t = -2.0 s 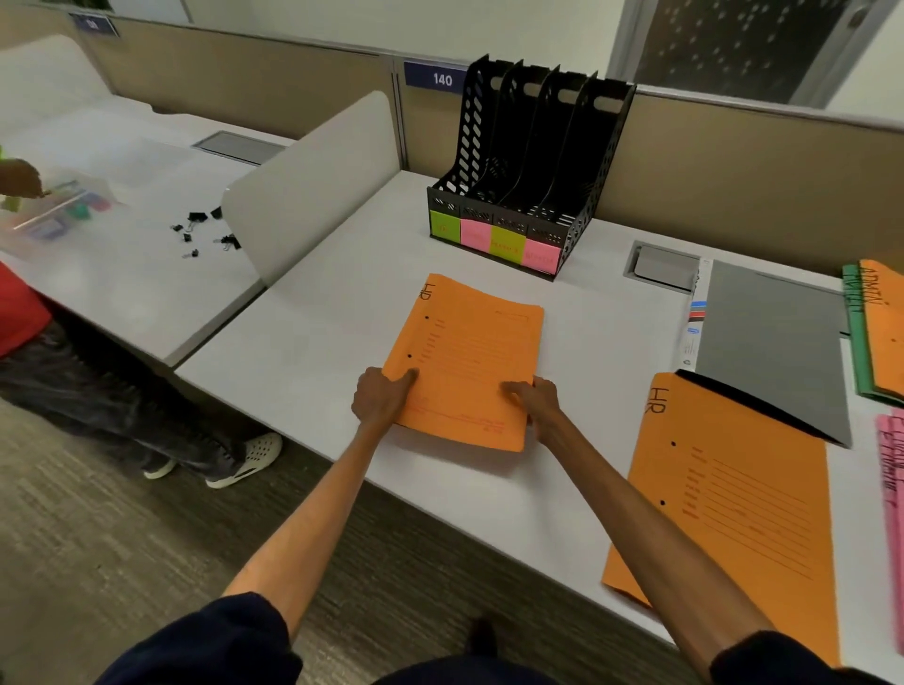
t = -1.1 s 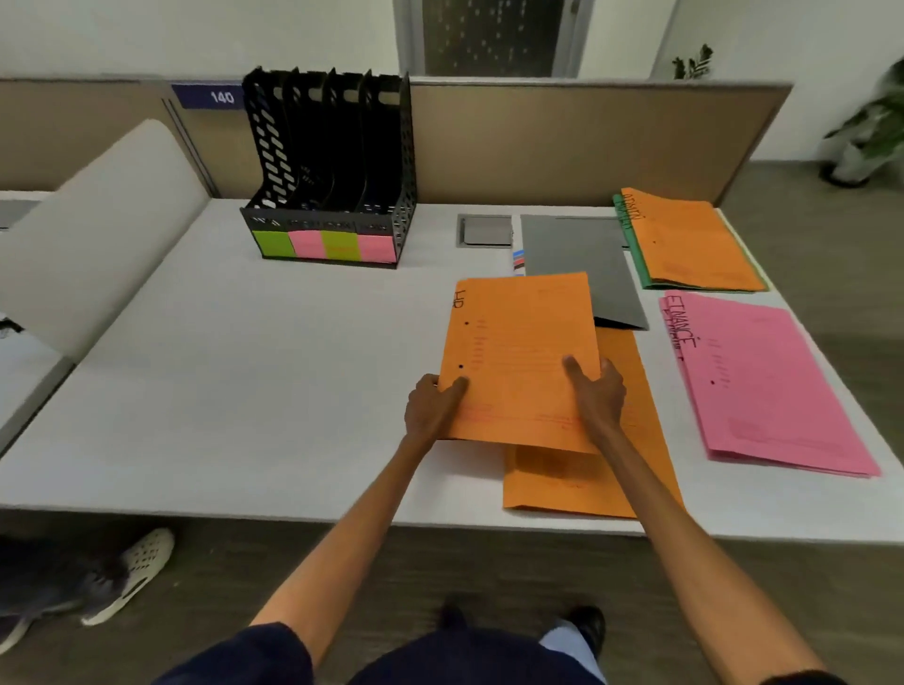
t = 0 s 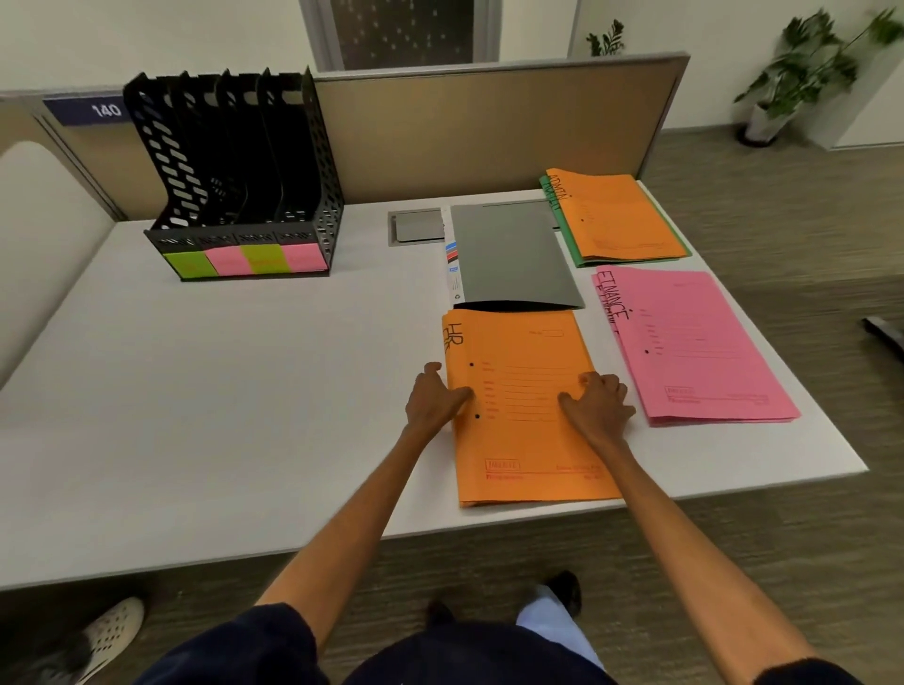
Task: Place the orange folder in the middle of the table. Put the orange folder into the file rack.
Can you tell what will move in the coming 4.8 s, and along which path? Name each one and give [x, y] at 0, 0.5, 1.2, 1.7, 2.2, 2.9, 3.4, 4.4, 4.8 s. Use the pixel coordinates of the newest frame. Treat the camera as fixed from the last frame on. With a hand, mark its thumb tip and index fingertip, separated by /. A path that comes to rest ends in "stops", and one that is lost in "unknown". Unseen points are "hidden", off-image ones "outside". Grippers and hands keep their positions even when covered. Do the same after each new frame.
orange HR folder: [525, 401] [529, 407] [522, 408] [522, 408] [521, 413] [525, 400] [529, 362] stops
orange HR folder: [538, 407] [538, 407] hidden hidden [534, 400] [536, 394] [538, 355] hidden hidden
gray SPORTS folder: [511, 254] [511, 254] [510, 239] [500, 223] stops
left hand: [473, 390]/[437, 365] [467, 307]/[436, 305] [475, 280]/[456, 280] [473, 260]/[457, 254] [473, 314]/[441, 311] [486, 342]/[456, 347] [489, 325]/[455, 318] [410, 309]/[383, 294] [384, 288]/[362, 279]
right hand: [564, 397]/[583, 382] [555, 313]/[576, 304] [539, 278]/[576, 264] [531, 258]/[560, 256] [558, 327]/[574, 313] [560, 347]/[566, 348] [559, 333]/[579, 324] [453, 293]/[465, 282] [424, 265]/[437, 257]

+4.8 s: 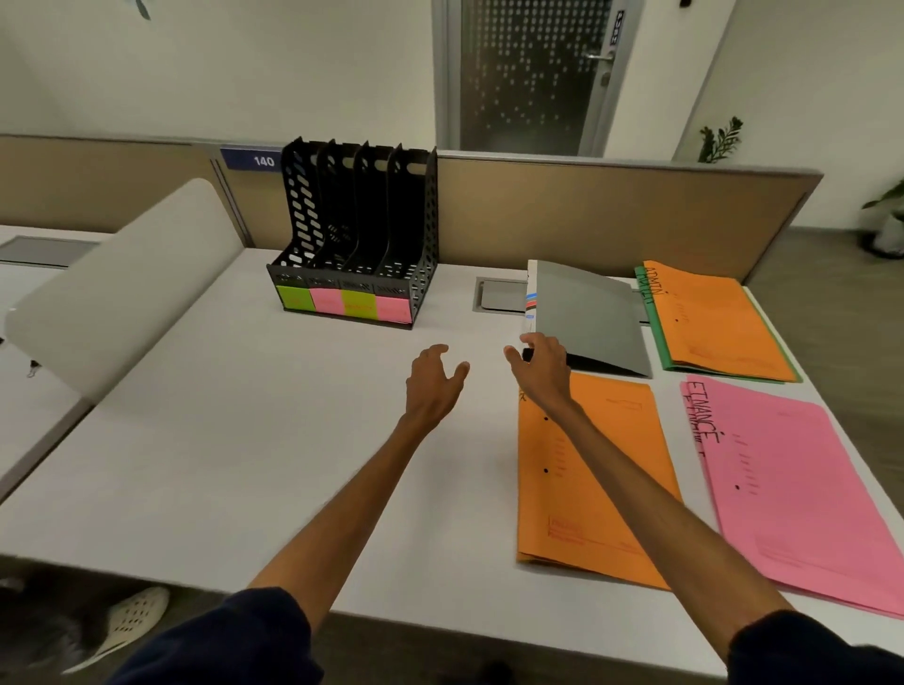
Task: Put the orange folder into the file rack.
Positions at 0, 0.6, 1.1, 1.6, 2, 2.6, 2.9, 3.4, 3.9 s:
orange HR folder: [596, 469] [596, 469] [592, 467] [585, 469] [568, 416] [429, 295] [341, 264] [252, 205] [217, 136]
left hand: [465, 363]/[445, 348] [495, 372]/[479, 362] [543, 424]/[532, 421] [559, 433]/[544, 410] [531, 379]/[532, 365] [405, 284]/[394, 278] [318, 264]/[311, 263] [223, 223]/[209, 218] [230, 203]/[222, 198]
right hand: [509, 348]/[522, 340] [547, 359]/[563, 356] [619, 443]/[658, 452] [624, 462]/[668, 475] [618, 400]/[647, 412] [367, 220]/[390, 175] [271, 200]/[280, 154] [157, 167]/[170, 122] [142, 93]/[156, 52]

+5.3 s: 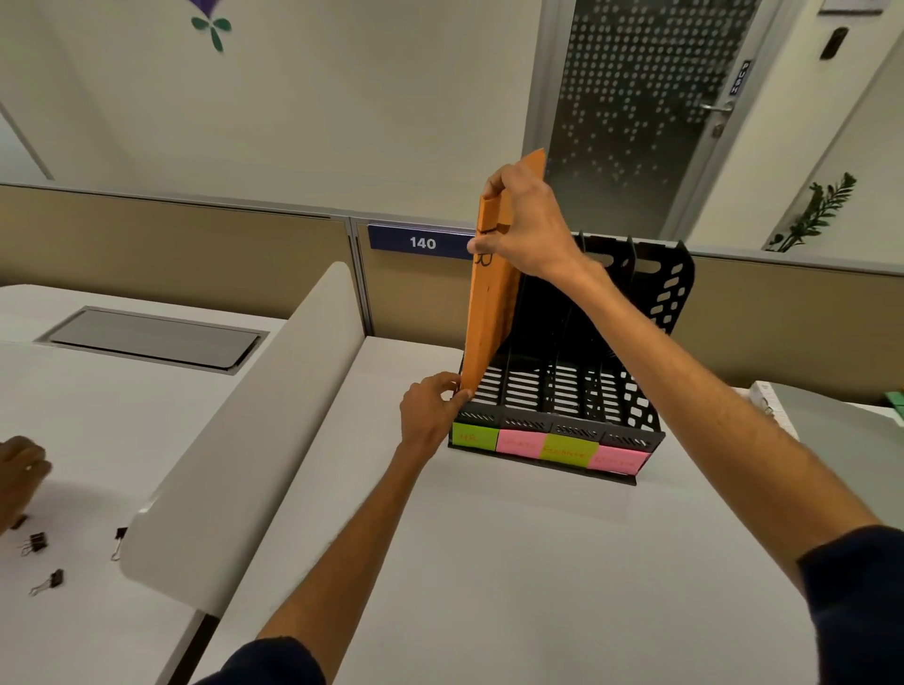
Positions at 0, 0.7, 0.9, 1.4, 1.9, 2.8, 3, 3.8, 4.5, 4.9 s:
orange HR folder: [494, 290] [477, 310] [465, 305] stops
orange HR folder: outside outside outside outside outside outside outside outside outside [669, 332]
left hand: [472, 386]/[457, 378] [461, 385]/[447, 376] [465, 393]/[449, 382] [595, 469]/[580, 454] [877, 624]/[820, 593] outside outside outside [763, 514]/[710, 484] [614, 437]/[583, 404]
right hand: [464, 244]/[488, 200] [498, 291]/[493, 231] [526, 321]/[524, 266] [699, 448]/[706, 403] outside outside outside outside outside [694, 224]/[740, 192]

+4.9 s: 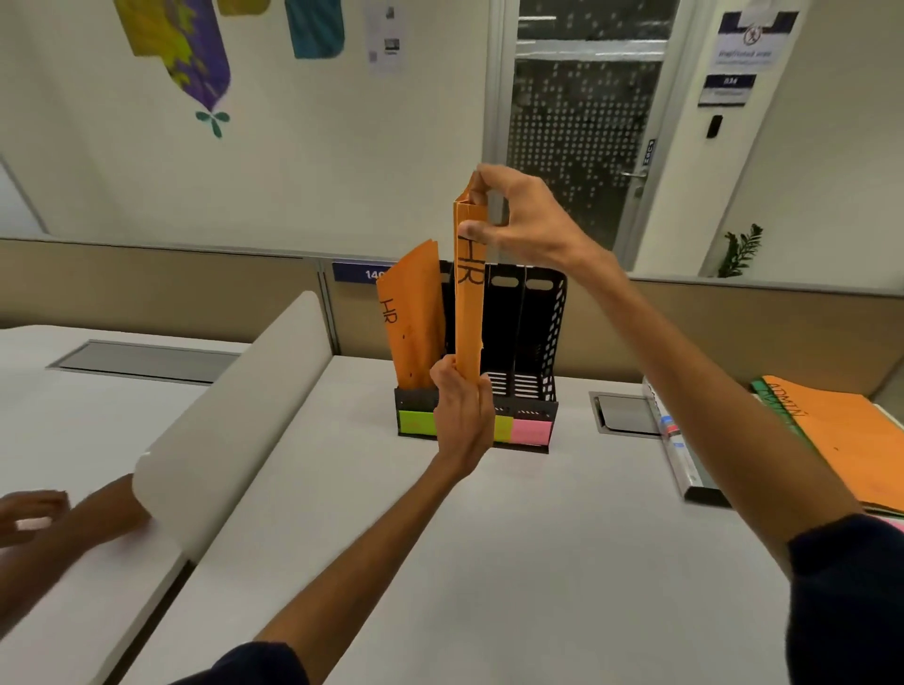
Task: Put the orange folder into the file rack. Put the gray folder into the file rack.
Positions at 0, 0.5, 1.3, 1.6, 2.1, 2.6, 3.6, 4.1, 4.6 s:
orange HR folder: [470, 285] [415, 275] [420, 290] [420, 305] [417, 323] [428, 320] stops
left hand: [482, 378]/[463, 359] [428, 358]/[409, 343] [416, 378]/[407, 382] [415, 378]/[403, 382] [411, 376]/[391, 368] [440, 392]/[423, 374] [771, 512]/[743, 481] [846, 540]/[816, 509] [757, 495]/[732, 470]
right hand: [460, 224]/[478, 209] [396, 213]/[412, 197] [397, 233]/[413, 222] [396, 259]/[413, 248] [399, 294]/[407, 262] [485, 340]/[490, 313] [871, 510]/[887, 495] outside [860, 518]/[877, 509]

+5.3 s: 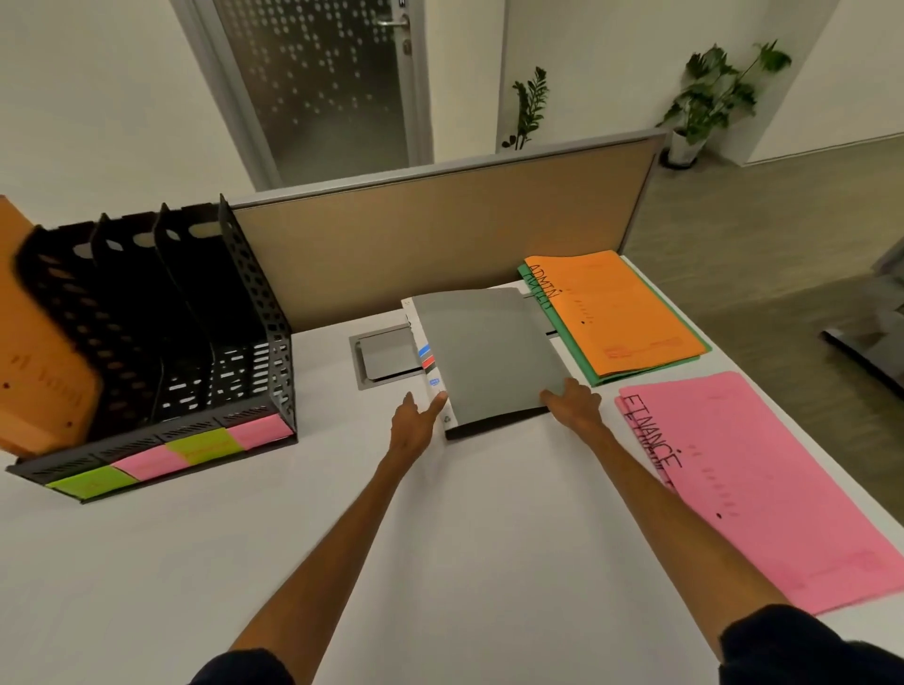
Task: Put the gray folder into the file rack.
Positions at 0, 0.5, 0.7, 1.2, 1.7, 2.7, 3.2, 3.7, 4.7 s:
gray SPORTS folder: [487, 356] [488, 362] [486, 365] [470, 323] [428, 336] [3, 314] [94, 320] [84, 312] [88, 298]
left hand: [442, 395]/[407, 394] [447, 407]/[436, 410] [446, 421]/[432, 419] [437, 432]/[408, 411] [424, 475]/[384, 465] [49, 456]/outside [71, 445]/[70, 430] [67, 437]/[67, 423] [86, 428]/[62, 407]
right hand: [544, 393]/[567, 386] [540, 412]/[570, 403] [539, 424]/[567, 413] [524, 409]/[554, 391] [370, 267]/[404, 221] outside outside outside outside

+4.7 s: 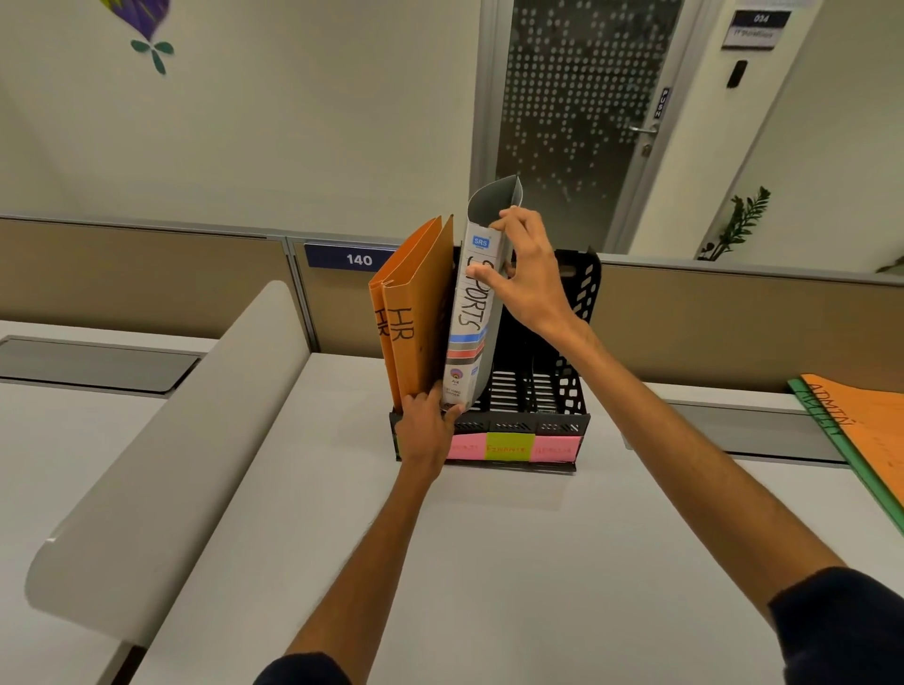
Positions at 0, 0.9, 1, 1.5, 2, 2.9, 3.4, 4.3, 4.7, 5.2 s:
gray SPORTS folder: [476, 304] [486, 305] [487, 305] [474, 308] [469, 311] [461, 336] stops
left hand: [460, 404]/[438, 381] [475, 407]/[443, 399] [475, 406]/[441, 398] [472, 404]/[442, 393] [470, 397]/[442, 394] [468, 405]/[440, 404] [461, 407]/[437, 398] [497, 422]/[480, 385] [585, 467]/[569, 432] [789, 538]/[760, 502]
right hand: [472, 263]/[490, 234] [494, 262]/[515, 256] [496, 258]/[517, 252] [464, 254]/[477, 223] [458, 265]/[470, 230] [447, 334]/[453, 306] [450, 330]/[457, 295] [547, 381]/[556, 349] [666, 450]/[671, 428] outside

